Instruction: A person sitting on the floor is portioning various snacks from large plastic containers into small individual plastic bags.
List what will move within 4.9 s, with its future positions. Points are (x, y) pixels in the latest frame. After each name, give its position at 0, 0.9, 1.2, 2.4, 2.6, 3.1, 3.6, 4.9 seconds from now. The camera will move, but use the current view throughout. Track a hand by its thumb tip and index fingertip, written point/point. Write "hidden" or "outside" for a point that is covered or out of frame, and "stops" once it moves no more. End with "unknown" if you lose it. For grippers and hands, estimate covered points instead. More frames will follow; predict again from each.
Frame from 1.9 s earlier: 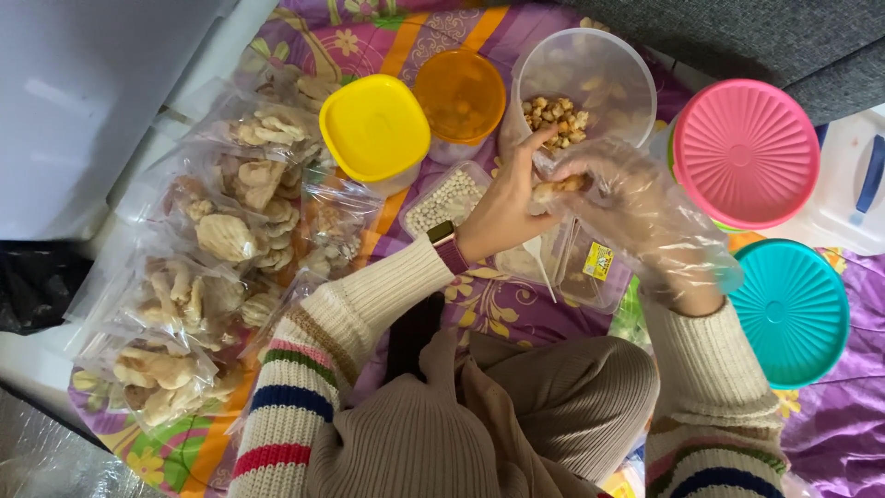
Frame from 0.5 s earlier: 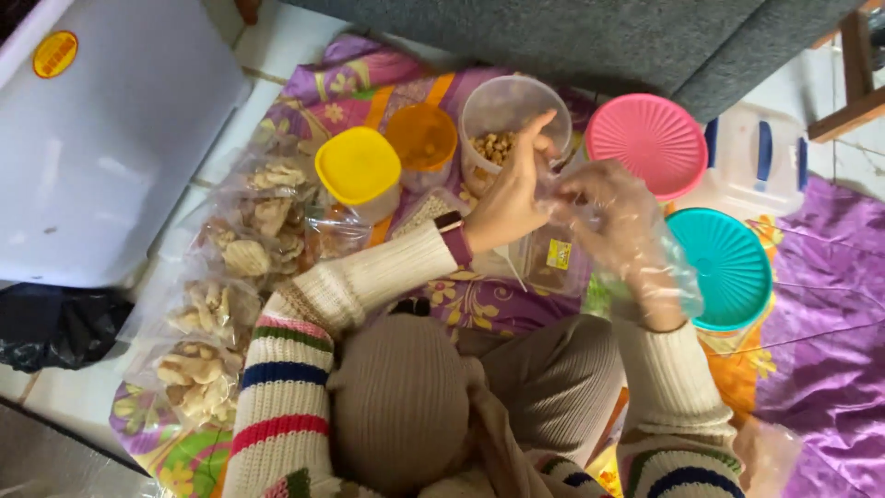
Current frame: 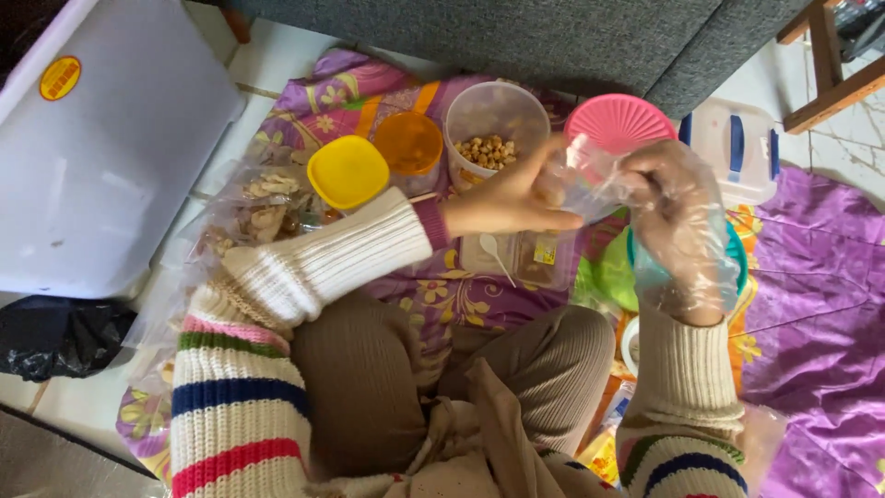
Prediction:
small clear zip bag of snacks: (581, 180) (598, 228) (596, 231) (609, 197) (607, 195) (588, 224) (598, 233) (585, 256)
left hand: (579, 229)/(580, 141) (593, 253)/(591, 244) (591, 262)/(600, 242) (603, 210)/(599, 202) (597, 212)/(595, 206) (587, 210)/(590, 199) (590, 209)/(590, 207) (593, 219)/(597, 215)
right hand: (637, 179)/(621, 179) (635, 215)/(609, 196) (633, 217)/(610, 199) (582, 227)/(596, 218) (592, 219)/(601, 225) (596, 224)/(601, 226) (611, 203)/(611, 217) (621, 216)/(617, 226)

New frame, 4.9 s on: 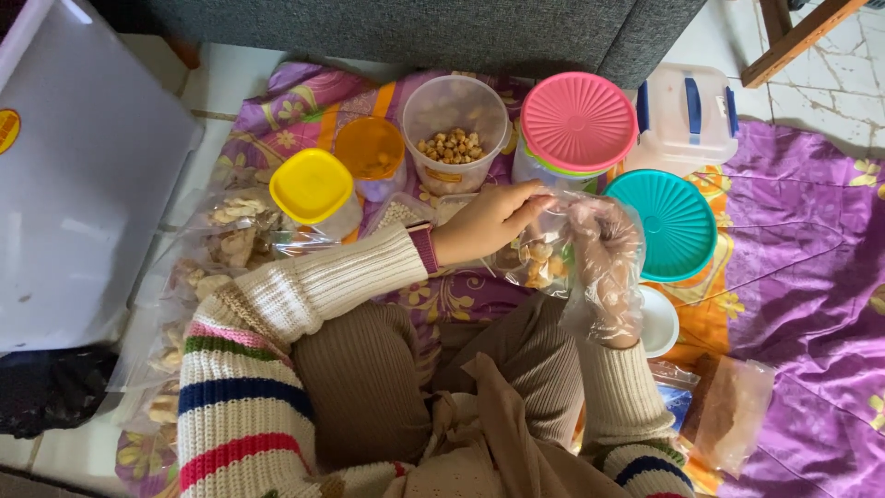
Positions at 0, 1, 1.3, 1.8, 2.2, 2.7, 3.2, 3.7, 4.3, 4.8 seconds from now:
left hand: (547, 206)/(553, 201) (550, 209)/(541, 209) stops
right hand: (572, 200)/(569, 210) (573, 207)/(575, 214) (574, 211)/(580, 222) (557, 211)/(561, 210) (556, 214)/(563, 215) (553, 217)/(560, 222) (552, 218)/(559, 221) (556, 219)/(562, 220) (554, 218)/(557, 223) (585, 222)/(587, 231)

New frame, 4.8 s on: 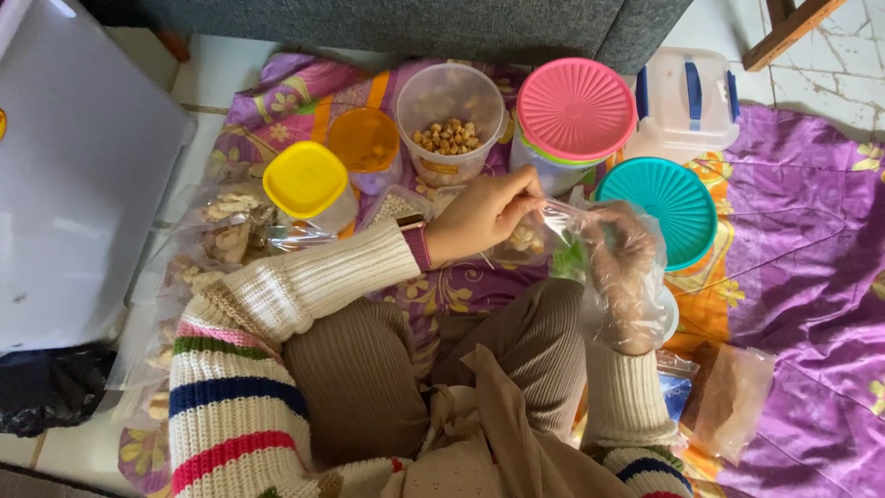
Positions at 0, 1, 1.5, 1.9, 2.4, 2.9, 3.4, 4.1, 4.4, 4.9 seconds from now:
small clear zip bag of snacks: (539, 228) (508, 227) (439, 165) (382, 170) (358, 166) (360, 172) (363, 186) (429, 184) (502, 212) (705, 343)
round pink ribbed lid: (575, 109) (575, 109) (571, 105) (573, 107) (450, 110) (446, 105) (450, 114) stops
left hand: (542, 203)/(535, 206) (503, 203)/(508, 200) (421, 150)/(425, 151) (365, 155)/(364, 159) (328, 150)/(330, 147) (333, 155)/(334, 152) (342, 166)/(341, 163) (410, 186)/(406, 156) (487, 215)/(495, 189) (538, 262)/(547, 251)
right hand: (580, 214)/(583, 222) (513, 196)/(507, 203) (552, 163)/(556, 139) (550, 150)/(563, 142) (453, 158)/(459, 153) (431, 131)/(440, 122) (437, 130)/(446, 128) (464, 187)/(453, 168) (490, 227)/(504, 213) (695, 335)/(703, 346)

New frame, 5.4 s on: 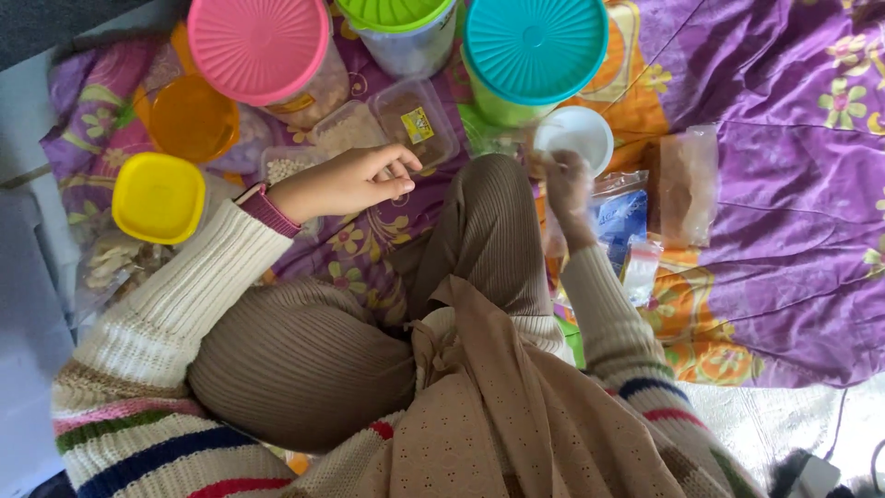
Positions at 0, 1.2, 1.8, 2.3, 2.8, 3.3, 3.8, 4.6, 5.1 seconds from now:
small clear zip bag of snacks: (523, 149) (501, 143) stops
blue pack of plastic bags: (613, 228) (613, 228) (628, 242) stops
small yellow-label pack of zip bags: (640, 270) (628, 269) stops
left hand: (410, 184)/(418, 171) (608, 176)/(609, 165) (581, 220)/(590, 216) (593, 210)/(595, 210) (575, 229)/(587, 210) (575, 223)/(587, 216) (584, 219)/(592, 214) (589, 218)/(593, 215) (591, 223)/(594, 222)
right hand: (540, 156)/(547, 154) (570, 265)/(604, 239) (573, 277)/(597, 251) stops

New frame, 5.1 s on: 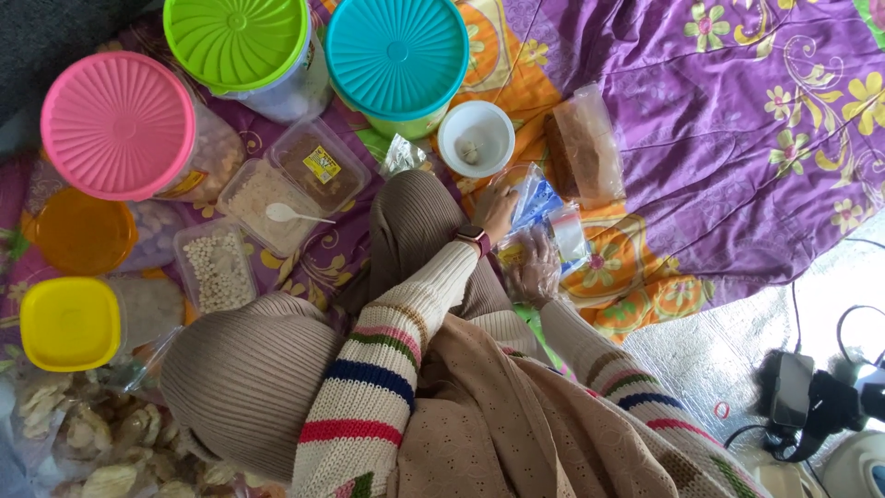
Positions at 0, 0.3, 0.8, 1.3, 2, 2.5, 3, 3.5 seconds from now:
blue pack of plastic bags: (539, 219) (539, 218) (530, 235) (522, 234) (537, 252) (525, 251) stops
small yellow-label pack of zip bags: (546, 242) (542, 246) (524, 276) stops
empty clear zip bag: hidden hidden (532, 204) (519, 200) (518, 157) (541, 154) (526, 160) (527, 159)
left hand: (511, 206)/(513, 205) (518, 205)/(519, 202) (527, 198)/(524, 198) (515, 178)/(511, 177) (502, 137)/(498, 135) (527, 136)/(517, 131) (522, 139)/(499, 136) (528, 153)/(497, 151)
right hand: (510, 265)/(519, 232) (510, 262)/(524, 228) (555, 198)/(559, 189) (547, 208)/(548, 216) (571, 235)/(566, 240) (596, 175)/(619, 158) (562, 159)/(589, 129) (564, 163)/(573, 161)

